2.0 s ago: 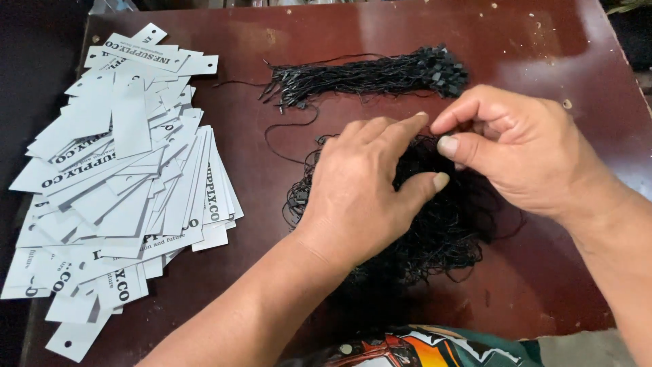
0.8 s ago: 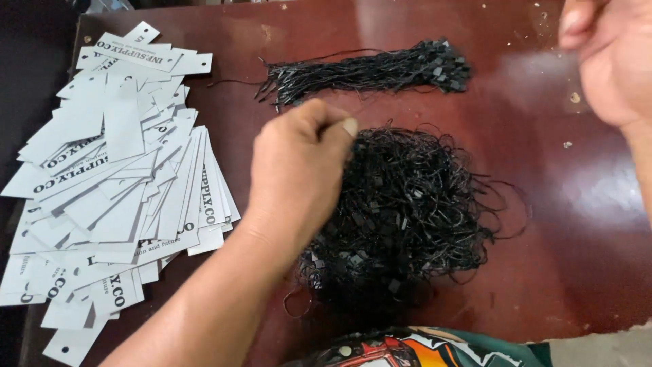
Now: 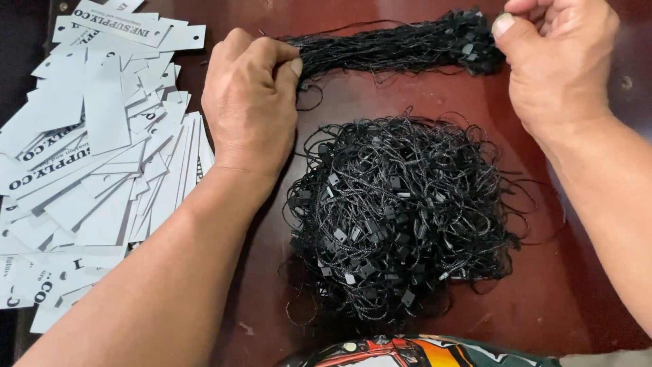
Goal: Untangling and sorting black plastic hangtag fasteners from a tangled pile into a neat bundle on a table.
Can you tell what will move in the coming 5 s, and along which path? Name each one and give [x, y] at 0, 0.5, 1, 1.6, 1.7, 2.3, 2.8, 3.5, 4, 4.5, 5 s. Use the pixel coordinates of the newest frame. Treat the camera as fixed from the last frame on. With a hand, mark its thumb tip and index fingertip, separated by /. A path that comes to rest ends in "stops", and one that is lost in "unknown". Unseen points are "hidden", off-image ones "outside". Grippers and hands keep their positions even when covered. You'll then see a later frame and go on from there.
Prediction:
left hand: [291, 59]/[290, 61] [291, 58]/[290, 63] [284, 57]/[286, 64] [282, 56]/[283, 62] [283, 56]/[281, 64] [283, 57]/[283, 66] [285, 54]/[281, 64] [371, 160]/[362, 137] [393, 239]/[368, 191] [390, 243]/[365, 204] [387, 237]/[365, 200]
right hand: [502, 19]/[511, 8] [494, 21]/[496, 22] [490, 23]/[497, 21] [493, 20]/[493, 24] [491, 21]/[499, 30] [494, 22]/[489, 26] [506, 16]/[502, 12] [440, 177]/[436, 160] [459, 211]/[442, 190] [477, 210]/[488, 193] [478, 192]/[483, 182]

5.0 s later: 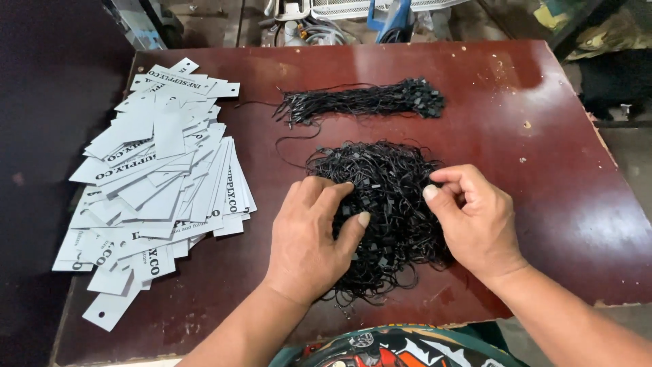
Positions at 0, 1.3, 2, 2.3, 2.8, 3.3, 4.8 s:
black hangtag string fastener: hidden hidden hidden hidden hidden [391, 194] [472, 81]
left hand: [365, 213]/[349, 188] [364, 212]/[350, 187] [359, 209]/[348, 186] [360, 210]/[349, 186] [340, 195]/[341, 178] [373, 199]/[375, 176] [390, 138]/[393, 154]
right hand: [429, 188]/[432, 181] [428, 185]/[428, 176] [469, 170]/[463, 163] [476, 165]/[473, 159] [447, 177]/[442, 162] [408, 199]/[400, 193] unknown

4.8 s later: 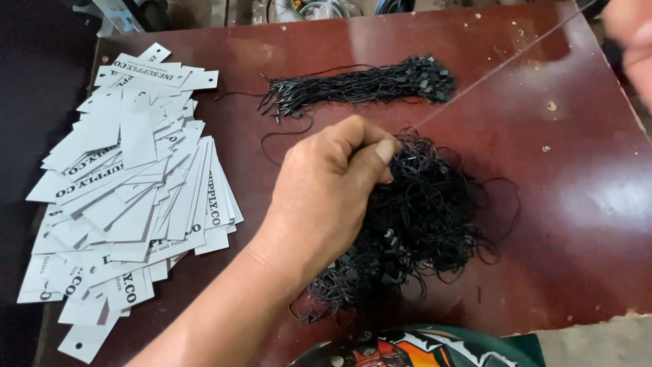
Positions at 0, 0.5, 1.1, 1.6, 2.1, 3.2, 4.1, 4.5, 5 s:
black hangtag string fastener: [489, 73] [445, 76] [409, 79] [383, 67] [371, 73] hidden hidden hidden hidden
left hand: [386, 146]/[391, 164] [340, 190]/[346, 116] [295, 118]/[317, 116] [296, 80]/[293, 96] [285, 87]/[289, 90] [268, 96]/[274, 87] [340, 189]/[334, 194] [333, 191]/[335, 177] [327, 205]/[332, 180]

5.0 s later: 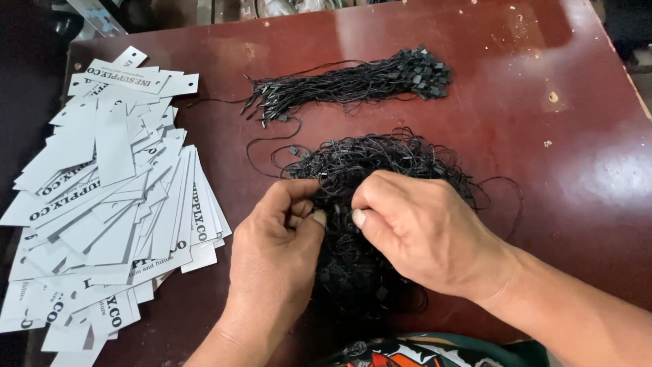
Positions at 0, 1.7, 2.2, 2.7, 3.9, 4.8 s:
black hangtag string fastener: [346, 210] [471, 144] [446, 177] [388, 121] [358, 70] [351, 79]
left hand: [317, 218]/[321, 191] [357, 210]/[356, 197] [399, 220]/[411, 228] [285, 165]/[286, 192] [268, 95]/[268, 105] [268, 107]/[267, 111]
right hand: [359, 208]/[364, 214] [598, 68]/[618, 41] [490, 134]/[490, 111] [483, 69]/[497, 58] [446, 51]/[444, 47] [436, 61]/[430, 58]

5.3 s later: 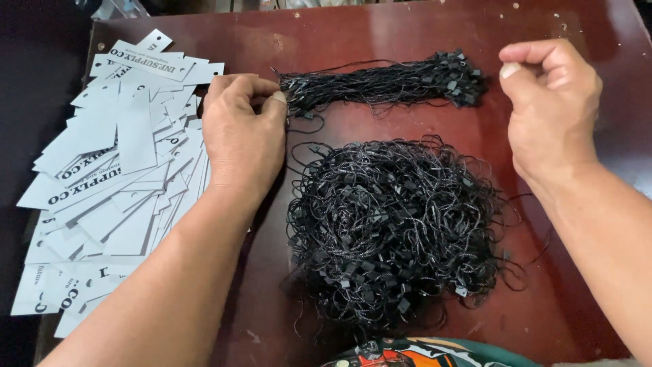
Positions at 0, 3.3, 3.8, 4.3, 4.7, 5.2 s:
black hangtag string fastener: hidden hidden [528, 168] [488, 168] [465, 170] [461, 154]
left hand: [276, 97]/[282, 96] [480, 231]/[451, 147] [427, 225]/[437, 217] [458, 208]/[466, 208] [417, 190]/[410, 221] [372, 212]/[380, 229]

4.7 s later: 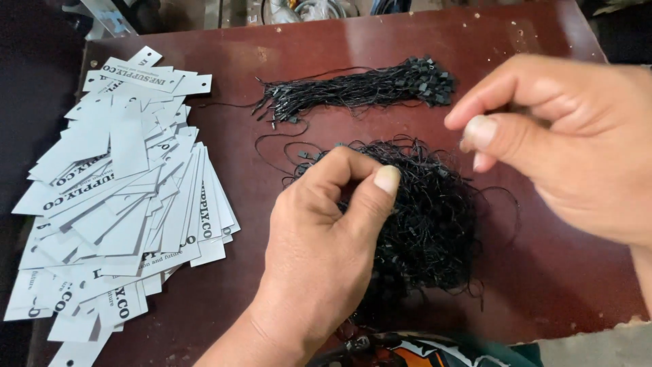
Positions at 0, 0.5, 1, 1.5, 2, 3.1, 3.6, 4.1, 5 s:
black hangtag string fastener: [430, 154] [428, 141] [367, 106] [366, 82] [355, 83] hidden hidden hidden hidden
left hand: [388, 173]/[384, 202] [352, 200]/[361, 215] [275, 128]/[275, 144] [282, 96]/[275, 110] [270, 98]/[271, 105] [259, 107]/[261, 96] [331, 174]/[335, 166] stops
right hand: [467, 124]/[453, 116] [495, 80]/[490, 69] [458, 77]/[464, 63] [446, 66]/[453, 58] [437, 72]/[435, 67] [468, 76]/[466, 66] [448, 176]/[443, 166] [462, 166]/[464, 166] [454, 180]/[444, 173]

